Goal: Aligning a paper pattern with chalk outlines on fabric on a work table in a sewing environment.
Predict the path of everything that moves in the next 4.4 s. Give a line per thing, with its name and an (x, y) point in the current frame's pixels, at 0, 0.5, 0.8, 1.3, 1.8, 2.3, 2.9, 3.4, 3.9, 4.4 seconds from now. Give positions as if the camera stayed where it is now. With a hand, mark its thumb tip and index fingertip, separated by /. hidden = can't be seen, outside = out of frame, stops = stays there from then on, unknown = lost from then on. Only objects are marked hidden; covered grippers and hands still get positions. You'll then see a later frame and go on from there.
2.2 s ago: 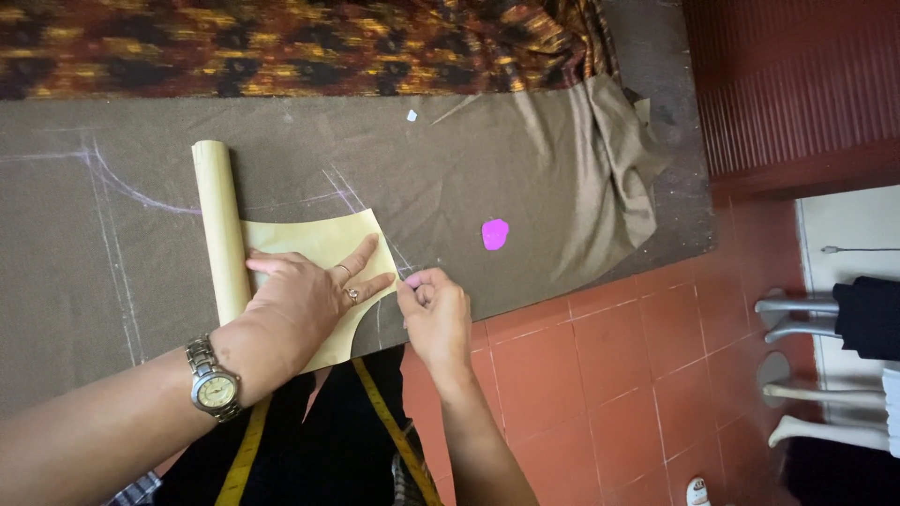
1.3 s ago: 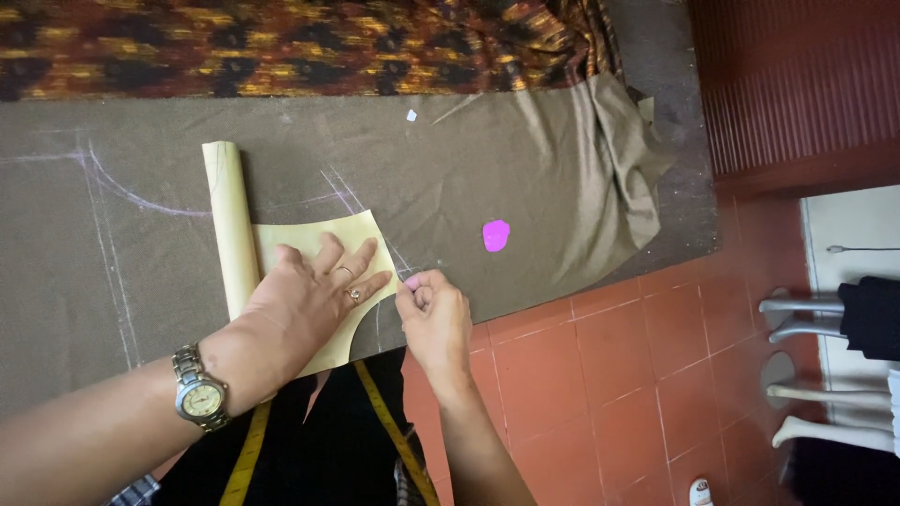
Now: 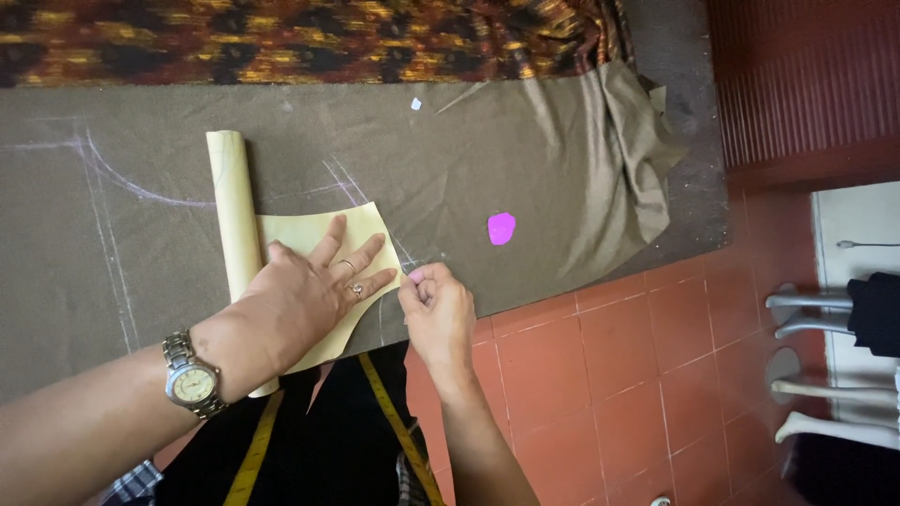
cream paper pattern: (298, 264) (305, 269) (306, 278) (299, 280) (271, 278) (258, 281) (230, 272) (148, 276) (96, 296) (102, 296)
left hand: (290, 309)/(376, 279) (290, 301)/(377, 280) (302, 297)/(380, 282) (277, 342)/(338, 274) (285, 352)/(296, 288) (291, 348)/(301, 276) (239, 359)/(244, 275) (126, 367)/(102, 296) outside outside
right hand: (406, 284)/(408, 288) (421, 262)/(415, 248) (395, 260)/(376, 232) (402, 260)/(377, 232) (355, 286)/(369, 235) (349, 347)/(362, 245) stops

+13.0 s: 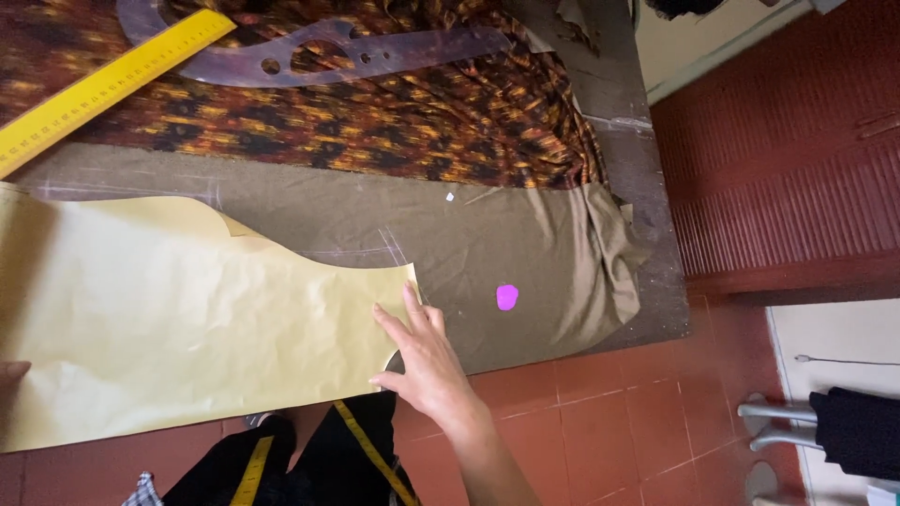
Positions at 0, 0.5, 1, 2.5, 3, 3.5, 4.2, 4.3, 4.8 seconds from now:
cream paper pattern: (183, 316) (182, 319) (193, 320) (213, 320) (204, 326) (182, 332) (153, 304) (147, 307) (115, 298)
right hand: (374, 384)/(375, 309) (373, 385)/(373, 311) (380, 381)/(377, 309) (385, 347)/(382, 311) (392, 341)/(382, 317) (377, 379)/(371, 328) (283, 307)/(348, 292) (267, 305)/(333, 291) (116, 297)/(208, 273)

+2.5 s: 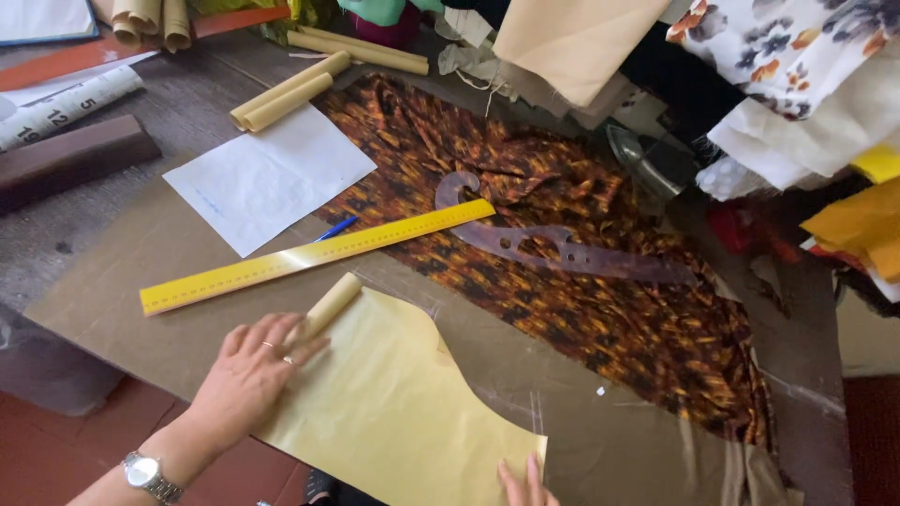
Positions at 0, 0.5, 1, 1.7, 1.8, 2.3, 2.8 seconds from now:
cream paper pattern: (387, 401) (378, 402) (367, 399) (361, 368) (356, 368) (349, 355) (376, 384)
left hand: (278, 370)/(323, 336) (280, 361)/(313, 350) (297, 362)/(317, 358) (302, 387)/(348, 378) (302, 401)/(350, 383) (307, 384)/(344, 365) (293, 247)/(306, 241)
right hand: (489, 501)/(500, 463) (498, 499)/(498, 469) outside/(495, 478) (441, 420)/(491, 434) (430, 411)/(480, 426) (354, 356)/(410, 368) (355, 368)/(413, 368)

